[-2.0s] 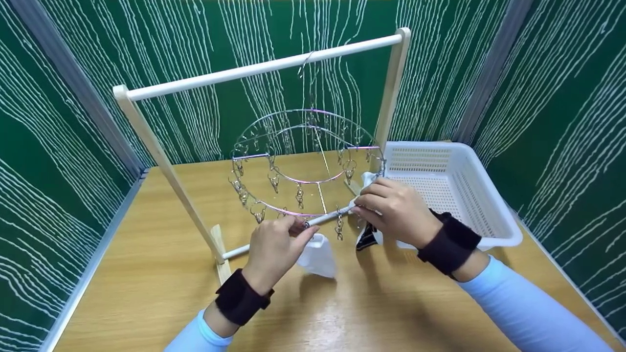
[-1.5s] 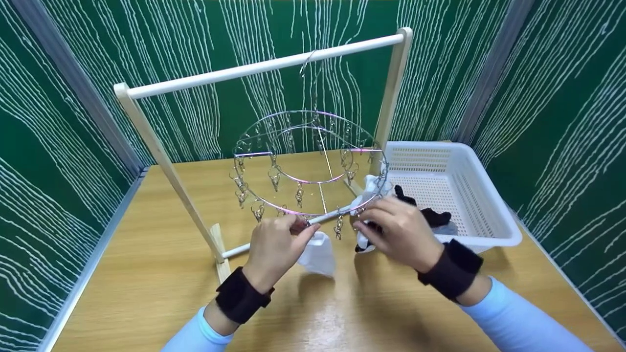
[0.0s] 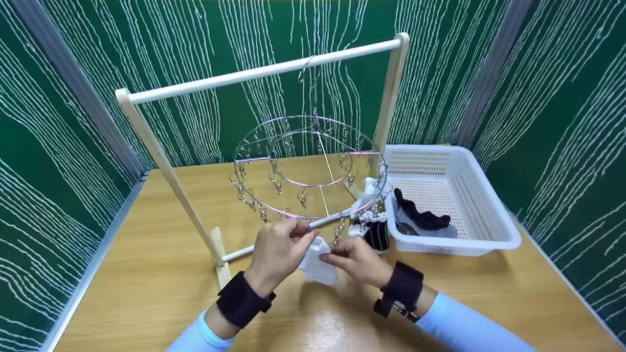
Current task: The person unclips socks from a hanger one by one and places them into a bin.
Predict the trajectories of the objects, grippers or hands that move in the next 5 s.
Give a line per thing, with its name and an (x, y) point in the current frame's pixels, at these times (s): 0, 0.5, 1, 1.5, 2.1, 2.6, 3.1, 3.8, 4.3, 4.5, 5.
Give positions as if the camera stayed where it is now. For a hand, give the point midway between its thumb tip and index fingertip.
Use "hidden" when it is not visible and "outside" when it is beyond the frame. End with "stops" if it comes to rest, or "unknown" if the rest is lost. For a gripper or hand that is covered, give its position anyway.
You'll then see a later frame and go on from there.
white sock: (318, 263) (318, 267) (336, 280) (366, 251) (409, 205) (433, 190) (424, 183) (412, 204) (429, 220) stops
left hand: (325, 232) (323, 232) (320, 230) (318, 229) (317, 229) (315, 229) (314, 229) (314, 229) (310, 228) (308, 228) (303, 226)
right hand: (334, 257) (336, 264) (348, 264) (376, 236) (420, 189) (437, 170) (455, 181) (429, 214) (420, 196) (413, 183) (393, 185)

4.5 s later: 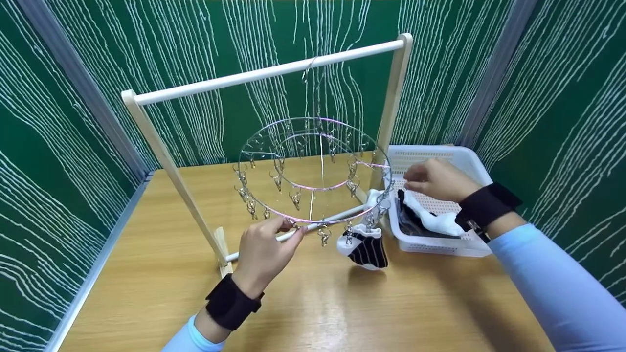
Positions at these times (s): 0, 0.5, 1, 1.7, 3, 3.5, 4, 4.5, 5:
left hand: (312, 228) (307, 227) (298, 229) (300, 217) (338, 228) stops
right hand: (417, 184) (396, 185) (393, 191) (389, 199) (374, 206) (372, 207) (379, 206) (369, 244) (354, 252)

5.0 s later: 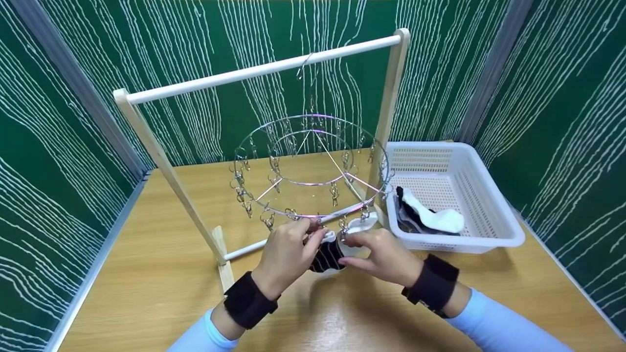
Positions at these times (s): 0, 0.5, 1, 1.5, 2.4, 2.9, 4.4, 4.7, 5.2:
black and white striped sock: (328, 254) (328, 254) (330, 257) (332, 260) (358, 261) (396, 224) (423, 183) (417, 199) (420, 205)
right hand: (353, 250) (347, 252) (348, 254) (351, 257) (382, 254) (415, 219) (453, 182) (442, 201) (436, 204)

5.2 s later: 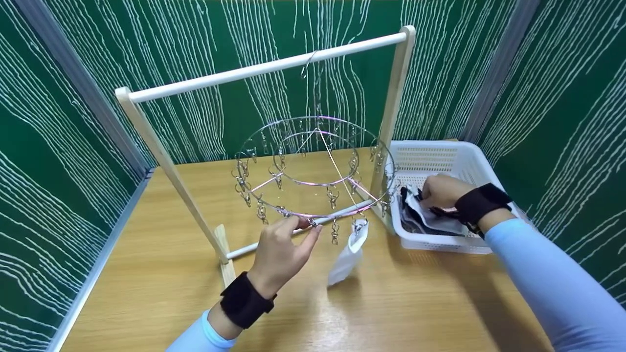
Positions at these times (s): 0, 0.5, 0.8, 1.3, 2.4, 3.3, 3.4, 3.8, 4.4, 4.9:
black and white striped sock: (424, 205) (440, 210) stops
left hand: (328, 227) (328, 225) (325, 225) (319, 224) (286, 212) (316, 228) (318, 226) (321, 225) (326, 227) (325, 223)
right hand: (440, 205) (414, 163) (406, 172) (400, 182) (386, 197) (380, 199) (379, 199) (379, 201) stops

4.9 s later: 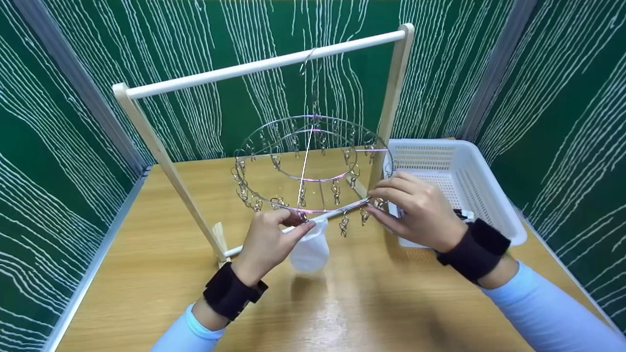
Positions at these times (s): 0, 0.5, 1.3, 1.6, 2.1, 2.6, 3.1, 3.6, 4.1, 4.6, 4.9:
white sock: (310, 248) (310, 248) (310, 248) (309, 254) (314, 252) (317, 256) (336, 259) (364, 262) (397, 228) (422, 198) (438, 182)
left hand: (323, 221) (323, 220) (323, 222) (323, 221) (319, 223) (318, 223) (313, 221) (312, 219) stops
right hand: (378, 202) (361, 245) (331, 247) (327, 250) (329, 250) (333, 253) (352, 252) (378, 247) (410, 215) (436, 186) (448, 171)

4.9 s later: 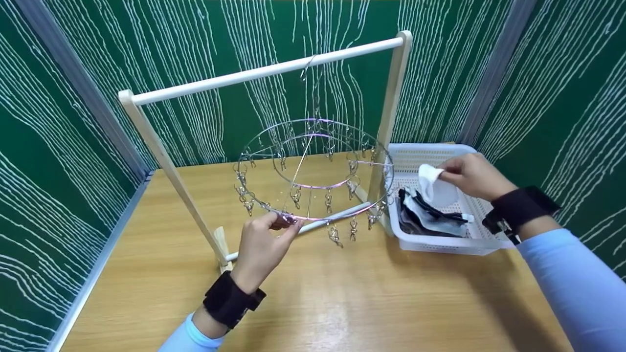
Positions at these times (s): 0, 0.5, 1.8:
white sock: (437, 186) (433, 177) (423, 193)
right hand: (448, 175) (469, 174) (443, 203)

